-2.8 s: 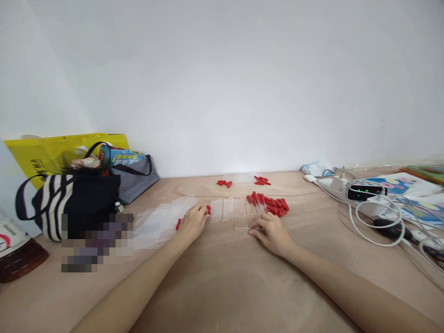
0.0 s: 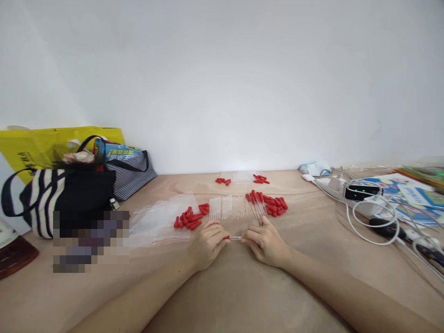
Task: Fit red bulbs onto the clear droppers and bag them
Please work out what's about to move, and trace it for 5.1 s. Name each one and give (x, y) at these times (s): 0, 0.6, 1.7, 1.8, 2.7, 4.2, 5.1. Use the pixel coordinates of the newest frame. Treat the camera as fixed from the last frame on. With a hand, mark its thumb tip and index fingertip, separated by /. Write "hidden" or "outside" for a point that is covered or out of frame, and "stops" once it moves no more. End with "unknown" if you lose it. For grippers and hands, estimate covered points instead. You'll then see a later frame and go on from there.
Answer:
red rubber bulb: (227, 238) (226, 237) (227, 222) (239, 206) hidden hidden hidden
clear dropper tube: (237, 238) (236, 237) (239, 230) (247, 215) hidden hidden hidden
red rubber bulb: hidden hidden hidden hidden hidden (203, 192) (226, 233)
clear dropper tube: hidden hidden hidden hidden hidden (251, 219) (247, 227)
left hand: (229, 238)/(232, 242) (230, 238)/(230, 242) (225, 233)/(227, 218) (223, 232)/(225, 214) (224, 235)/(227, 232) (207, 197)/(209, 195) (228, 234)/(230, 237)
right hand: (245, 238)/(246, 244) (246, 236)/(246, 243) (246, 234)/(242, 234) (253, 222)/(248, 218) (255, 203)/(256, 206) (254, 225)/(258, 232) (256, 230)/(255, 234)

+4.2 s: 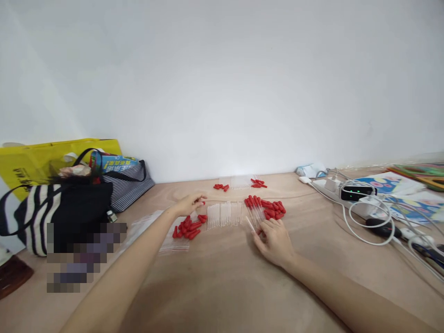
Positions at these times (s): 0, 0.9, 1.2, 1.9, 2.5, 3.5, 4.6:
red rubber bulb: (202, 200) (226, 242) (228, 238) (227, 240) (226, 246) (243, 200) hidden
clear dropper tube: (251, 226) (248, 234) (247, 229) (240, 241) (237, 245) (248, 209) hidden
left hand: (206, 205)/(208, 203) (229, 243)/(230, 245) (228, 239)/(232, 236) (230, 241)/(232, 243) (232, 247)/(233, 252) (222, 243)/(225, 236) (206, 215)/(207, 218)
right hand: (254, 231)/(259, 238) (256, 237)/(255, 240) (257, 235)/(250, 235) (249, 244)/(242, 246) (245, 245)/(239, 250) (249, 212)/(247, 209) unknown

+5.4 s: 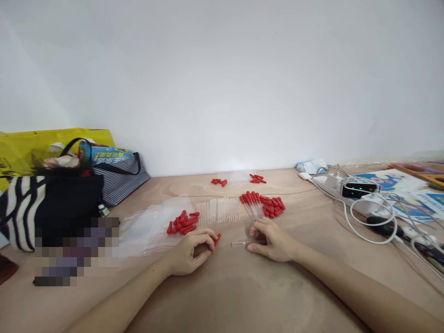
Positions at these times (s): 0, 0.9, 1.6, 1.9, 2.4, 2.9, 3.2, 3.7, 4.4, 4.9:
red rubber bulb: (217, 239) (223, 231) (222, 233) (222, 239) (222, 241) (224, 243) (220, 241) (221, 229) (241, 196) hidden
clear dropper tube: (240, 243) (237, 227) (235, 234) (233, 239) (233, 240) (233, 242) (233, 239) (235, 233) hidden hidden
left hand: (211, 249)/(214, 252) (223, 234)/(228, 230) (224, 234)/(227, 237) (225, 238)/(227, 244) (226, 241)/(228, 246) (227, 244)/(229, 249) (228, 242)/(228, 245) (225, 242)/(222, 223) (225, 246)/(227, 245) (215, 230)/(215, 233)
right hand: (251, 248)/(254, 240) (244, 229)/(244, 233) (242, 237)/(239, 240) (242, 240)/(238, 244) (240, 240)/(238, 244) (237, 241)/(236, 246) (237, 239)/(235, 243) (245, 234)/(239, 233) (242, 209)/(241, 208) (240, 207)/(241, 209)

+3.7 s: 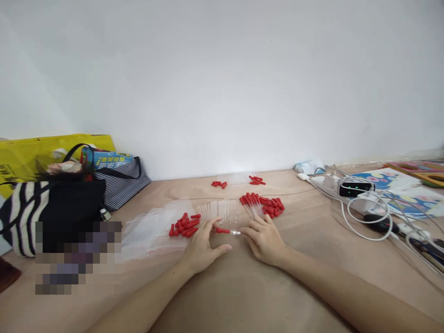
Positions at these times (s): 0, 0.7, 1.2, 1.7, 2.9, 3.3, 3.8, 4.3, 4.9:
red rubber bulb: (223, 230) (242, 198) hidden hidden hidden hidden hidden hidden hidden
red rubber bulb: hidden hidden hidden (199, 207) (220, 235) (220, 236) (222, 245) (224, 247) (227, 224)
clear dropper tube: hidden hidden hidden hidden (235, 234) (234, 236) (235, 243) (234, 247) (239, 232)
left hand: (227, 243)/(223, 224) (227, 246)/(229, 246) (217, 231)/(217, 234) (200, 211)/(202, 212) (222, 236)/(223, 237) (223, 238)/(225, 240) (226, 246)/(227, 248) (228, 248)/(229, 253) (219, 236)/(221, 221)
right hand: (246, 234)/(241, 234) (243, 210)/(242, 209) (241, 208)/(242, 210) (241, 208)/(244, 211) (244, 236)/(240, 239) (243, 239)/(238, 241) (243, 244)/(240, 247) (240, 245)/(239, 252) (245, 235)/(242, 237)

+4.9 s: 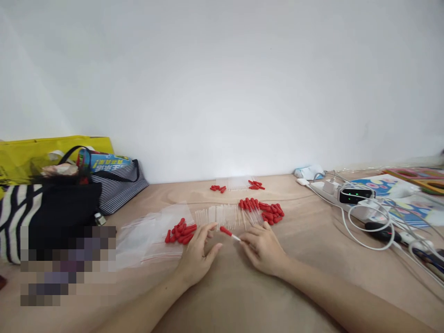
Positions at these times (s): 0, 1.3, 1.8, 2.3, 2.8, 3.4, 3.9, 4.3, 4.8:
red rubber bulb: hidden hidden hidden (279, 209) (247, 235) (241, 244) (241, 242) (239, 246) (240, 249)
clear dropper tube: hidden hidden hidden hidden (222, 240) (227, 246) (229, 244) (230, 245) (233, 248)
left hand: (218, 244)/(219, 228) (221, 247)/(219, 250) (239, 214)/(237, 215) (241, 213)/(237, 211) (216, 240)/(215, 244) (224, 246)/(222, 249) (226, 244)/(224, 248) (228, 246)/(225, 250) (230, 249)/(229, 254)
right hand: (244, 242)/(241, 245) (271, 211)/(272, 212) (273, 208)/(275, 210) (274, 206)/(274, 209) (253, 236)/(251, 237) (241, 245)/(239, 244) (242, 245)/(240, 247) (240, 249)/(233, 250) (239, 252)/(235, 252)

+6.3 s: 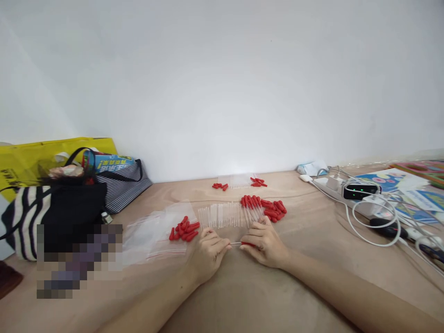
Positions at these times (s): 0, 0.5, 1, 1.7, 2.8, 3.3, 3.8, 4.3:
red rubber bulb: (246, 244) (250, 231) (265, 187) hidden hidden hidden hidden hidden
clear dropper tube: (234, 243) (235, 236) (260, 207) hidden hidden hidden hidden hidden
left hand: (229, 244)/(231, 249) (231, 237)/(230, 250) (233, 246)/(236, 240) (233, 222)/(234, 221) (233, 211)/(231, 217) (217, 238)/(223, 241) (220, 241)/(230, 239) (223, 243)/(235, 238)
right hand: (241, 247)/(242, 247) (244, 240)/(243, 232) (260, 192)/(259, 183) (262, 201)/(263, 202) (273, 211)/(272, 213) (244, 239)/(239, 242) (243, 241)/(240, 242) (240, 242)/(235, 244)

